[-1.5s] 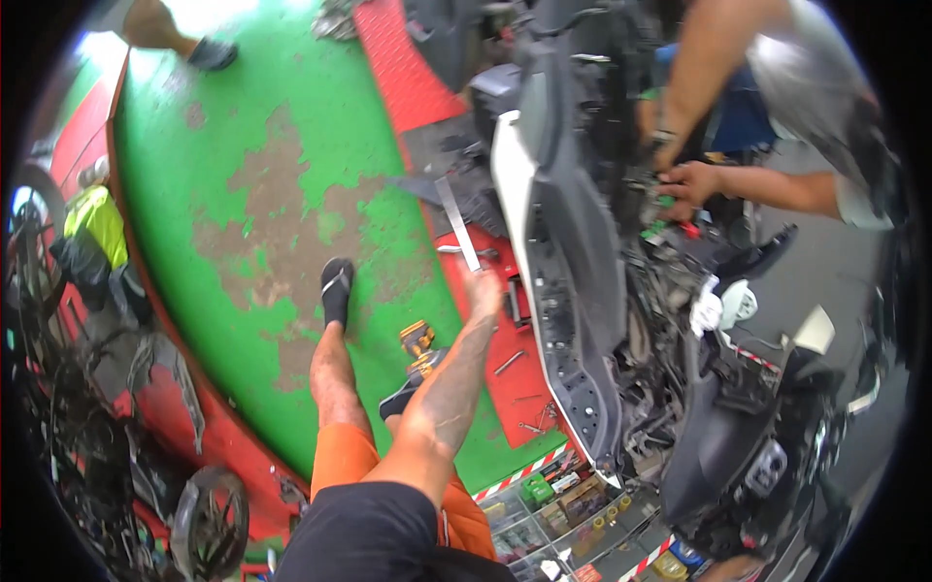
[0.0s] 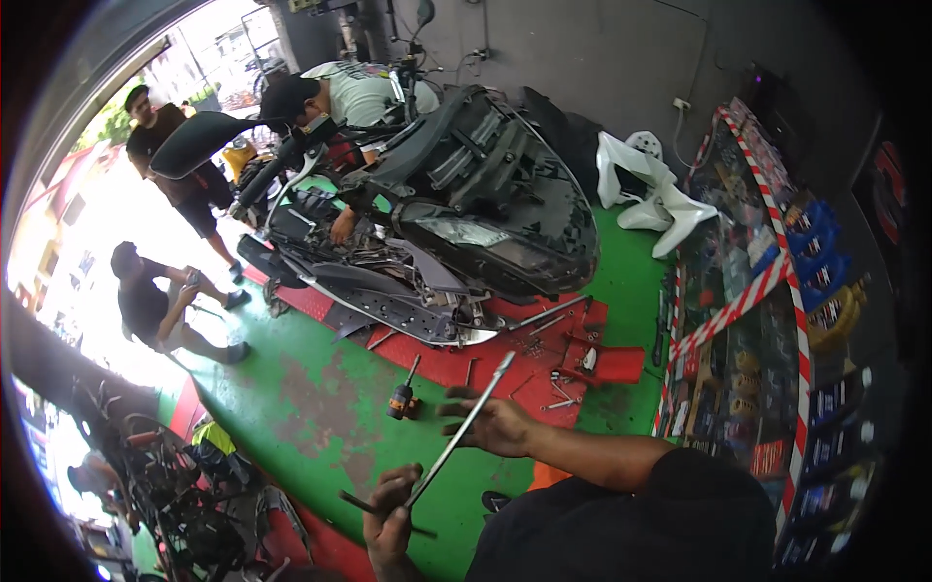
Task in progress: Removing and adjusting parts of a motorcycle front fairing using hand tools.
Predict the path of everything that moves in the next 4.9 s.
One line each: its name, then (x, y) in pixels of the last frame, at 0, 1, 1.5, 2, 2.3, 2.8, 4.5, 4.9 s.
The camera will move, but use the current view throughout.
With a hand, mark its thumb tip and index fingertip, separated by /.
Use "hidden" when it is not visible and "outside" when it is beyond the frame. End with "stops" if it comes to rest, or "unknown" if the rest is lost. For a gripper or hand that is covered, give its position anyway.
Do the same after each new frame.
steel T-handle socket wrench: (453, 442) (495, 385) (486, 388) (501, 331) (509, 294) (543, 268) (558, 254) (550, 256)
left hand: (410, 517)/(410, 491) (457, 402)/(466, 389) (452, 412)/(460, 396) (506, 400)/(504, 383) (542, 348)/(515, 332) (585, 311)/(579, 284) (575, 255)/(560, 256) (568, 261)/(554, 260)
right hand: (468, 398)/(445, 399) (545, 377)/(544, 370) (530, 373)/(529, 371) (574, 355)/(559, 347) (614, 352)/(601, 354) (626, 320)/(613, 322) (546, 195)/(534, 193) (543, 194)/(532, 190)

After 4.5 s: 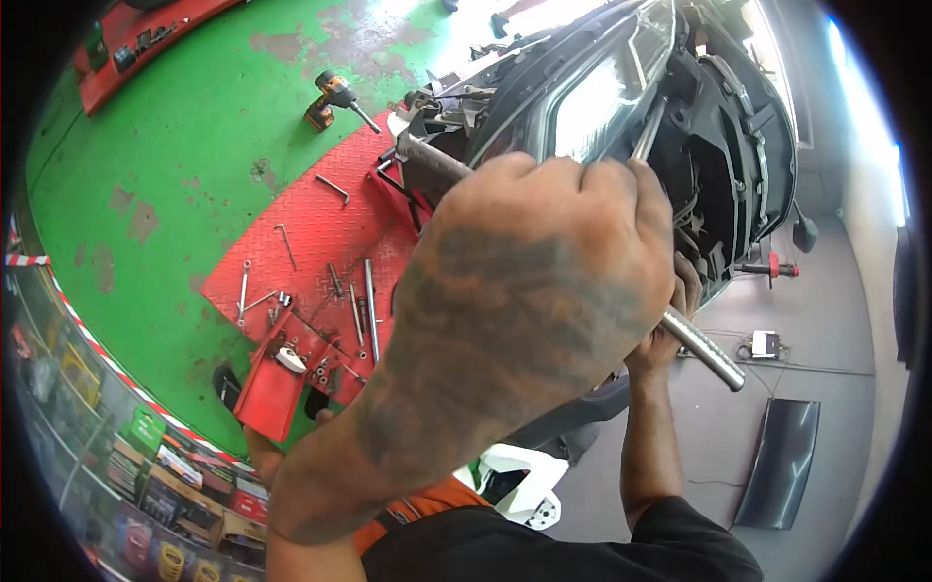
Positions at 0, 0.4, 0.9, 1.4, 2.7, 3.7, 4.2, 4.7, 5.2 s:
steel T-handle socket wrench: (641, 154) (642, 123) (688, 148) (680, 134) (628, 120) (619, 129) (616, 145) (638, 141) (657, 150)
left hand: (608, 231)/(621, 174) (600, 200)/(620, 146) (674, 193)/(657, 162) (654, 213)/(653, 158) (459, 336)/(533, 249) (505, 363)/(561, 258) (556, 189)/(483, 272) (556, 383)/(601, 288) (569, 375)/(593, 285)
right hand: (648, 286)/(651, 268) (646, 285)/(650, 269) (632, 288)/(642, 269) (657, 142)/(620, 97) (627, 124)/(604, 116) (634, 107)/(611, 95) (622, 145)/(586, 131) (638, 144)/(614, 137) (659, 129)/(640, 128)

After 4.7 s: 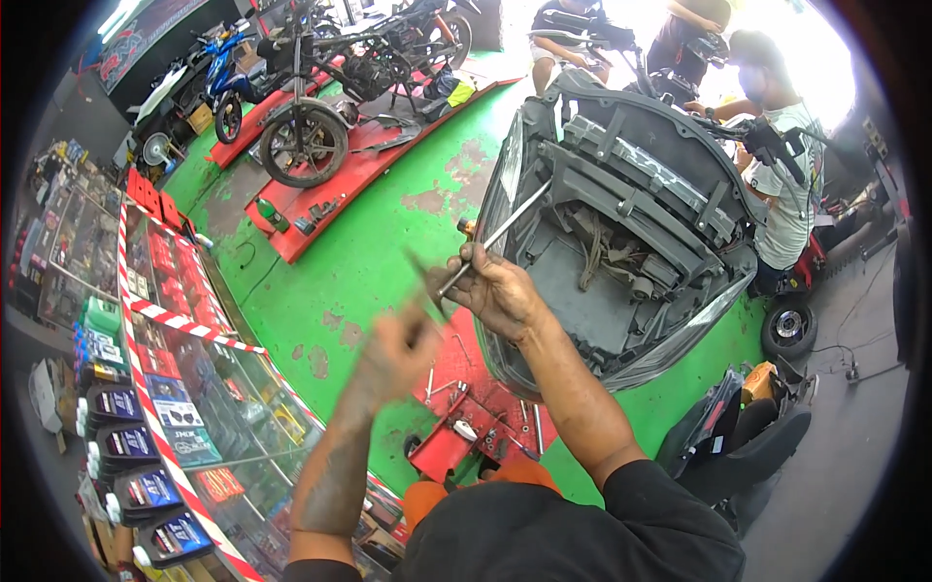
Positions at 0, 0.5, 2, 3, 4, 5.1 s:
steel T-handle socket wrench: (485, 246) (482, 249) (476, 278) (483, 268) (478, 281) (404, 378)
left hand: (451, 360)/(468, 320) (453, 356)/(465, 319) (458, 317)/(469, 307) (457, 303)/(438, 271) (445, 318)/(451, 320) (379, 449)/(384, 439)
right hand: (484, 248)/(464, 255) (506, 226)/(487, 238) (508, 228)/(481, 232) (501, 220)/(482, 229) (515, 231)/(495, 232) (538, 177)/(543, 174)

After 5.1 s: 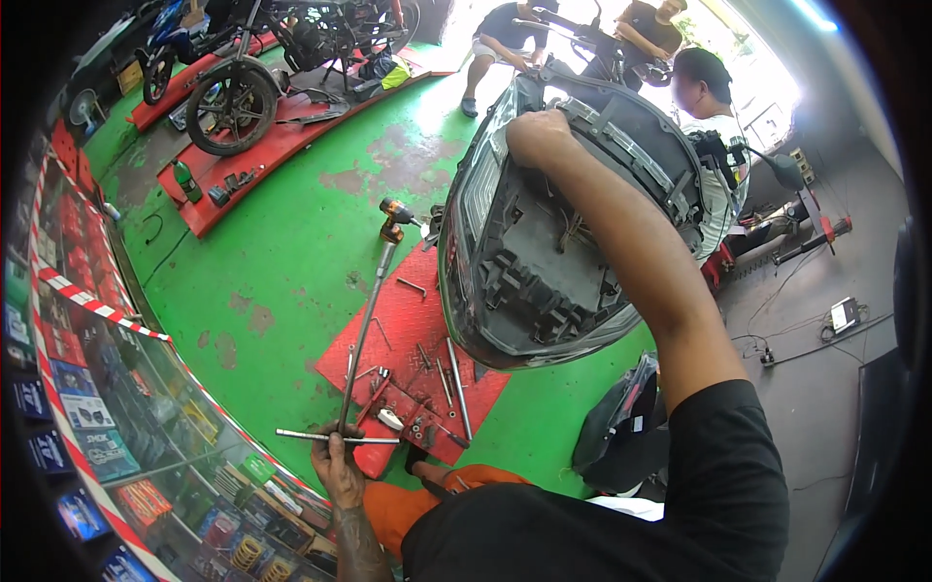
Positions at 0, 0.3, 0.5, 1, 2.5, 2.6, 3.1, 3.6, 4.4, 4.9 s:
steel T-handle socket wrench: (357, 349) (327, 372) (316, 365) (537, 404) (603, 344) (595, 354) (621, 318) (628, 321) (634, 313) (624, 330)
left hand: (334, 436)/(336, 424) (327, 463)/(327, 449) (323, 483)/(322, 466) (476, 477)/(476, 447) (581, 387)/(582, 361) (579, 386)/(579, 364) (609, 358)/(610, 342) (617, 359)/(621, 340) (621, 359)/(624, 337) (620, 350)/(621, 328)
right hand: (523, 145)/(524, 145) (504, 145)/(505, 139) (514, 130)/(512, 126) (600, 368)/(565, 378) (622, 316)/(597, 320) (624, 316)/(598, 319) (639, 285)/(611, 286) (644, 295)/(618, 301) (646, 297)/(624, 299) (680, 222)/(676, 201)

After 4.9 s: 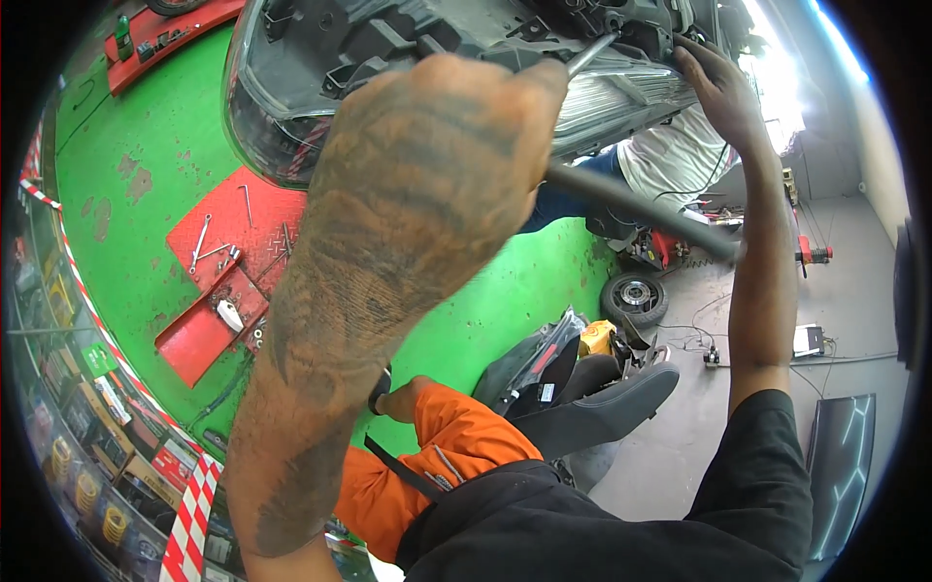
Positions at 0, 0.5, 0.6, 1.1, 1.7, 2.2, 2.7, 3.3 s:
steel T-handle socket wrench: (574, 67) (649, 33) (641, 37) (610, 65) (533, 84) (481, 101) (408, 101) (373, 127)
left hand: (558, 124)/(566, 72) (566, 78)/(606, 37) (545, 82)/(595, 45) (544, 119)/(613, 55) (473, 146)/(538, 75) (561, 146)/(490, 140) (269, 6)/(393, 189) (267, 354)/(252, 334)
right hand: (683, 53)/(677, 36) (677, 56)/(671, 45) (670, 55)/(665, 44) (670, 78)/(673, 86) (689, 367)/(780, 212) (870, 134)/(311, 153) (535, 163)/(402, 160) (536, 86)/(458, 90)

